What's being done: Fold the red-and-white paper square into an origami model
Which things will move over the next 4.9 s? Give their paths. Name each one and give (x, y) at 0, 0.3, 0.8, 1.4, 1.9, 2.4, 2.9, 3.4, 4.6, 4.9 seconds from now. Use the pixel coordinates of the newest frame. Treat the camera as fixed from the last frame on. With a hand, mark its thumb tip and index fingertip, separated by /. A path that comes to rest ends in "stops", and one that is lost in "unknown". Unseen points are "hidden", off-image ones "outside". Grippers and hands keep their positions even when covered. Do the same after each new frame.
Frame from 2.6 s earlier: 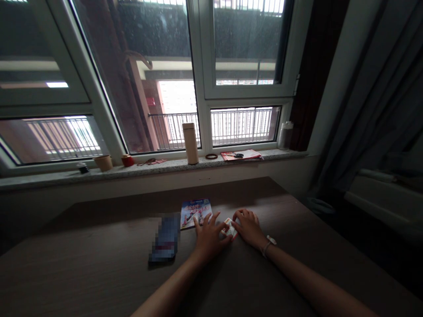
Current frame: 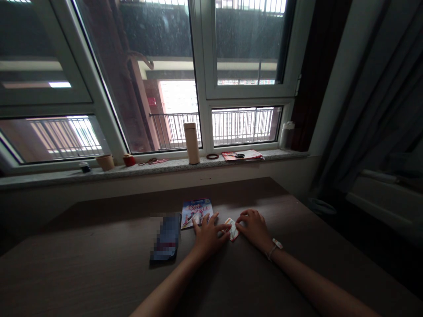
right hand: (238, 223)/(237, 224) (237, 225)/(237, 225) (236, 230)/(236, 225) (234, 230)/(232, 225) (234, 229)/(233, 225) (234, 229)/(234, 226) (233, 229)/(234, 226) (234, 229)/(233, 226) (233, 239)/(233, 226) (235, 235)/(234, 225)

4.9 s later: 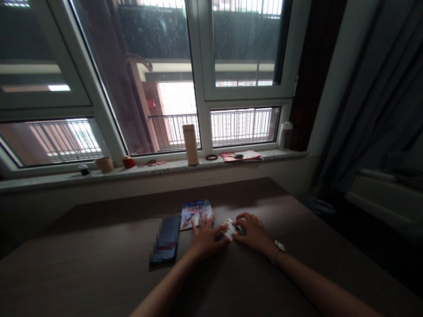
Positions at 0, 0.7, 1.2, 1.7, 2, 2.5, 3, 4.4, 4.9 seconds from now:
right hand: (234, 236)/(234, 226) (235, 233)/(233, 224) (235, 231)/(235, 224) (236, 223)/(236, 224) (236, 222)/(235, 224) (234, 229)/(229, 230) (236, 230)/(230, 229) (240, 231)/(234, 234) (239, 227)/(239, 229)

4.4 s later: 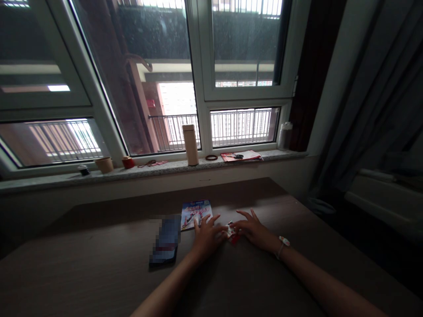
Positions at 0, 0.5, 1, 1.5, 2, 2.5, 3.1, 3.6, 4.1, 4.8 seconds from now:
right hand: (240, 231)/(234, 234) (239, 227)/(239, 230) (238, 230)/(237, 224) (240, 222)/(239, 223) (239, 224)/(236, 224) (236, 229)/(232, 229) stops

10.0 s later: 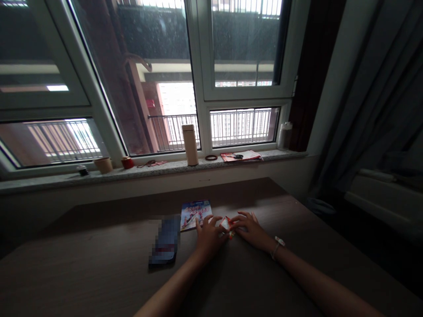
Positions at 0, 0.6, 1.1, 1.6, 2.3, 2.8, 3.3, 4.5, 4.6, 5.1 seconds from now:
right hand: (234, 229)/(230, 232) (234, 227)/(233, 227) (235, 226)/(233, 225) (235, 229)/(233, 229) (232, 235)/(229, 235) (234, 224)/(232, 223) (234, 229)/(236, 229) (234, 229)/(237, 225) (234, 229)/(237, 225) (238, 231)/(235, 231)

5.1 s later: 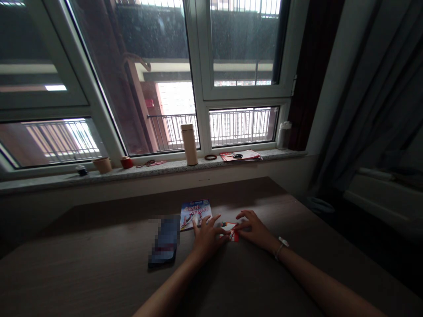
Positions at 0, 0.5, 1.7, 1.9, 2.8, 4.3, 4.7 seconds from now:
right hand: (237, 231)/(234, 230) (237, 231)/(233, 230) (238, 223)/(237, 223) (237, 223)/(237, 224) (238, 220)/(236, 221) (235, 229)/(237, 228) (234, 232)/(238, 227)

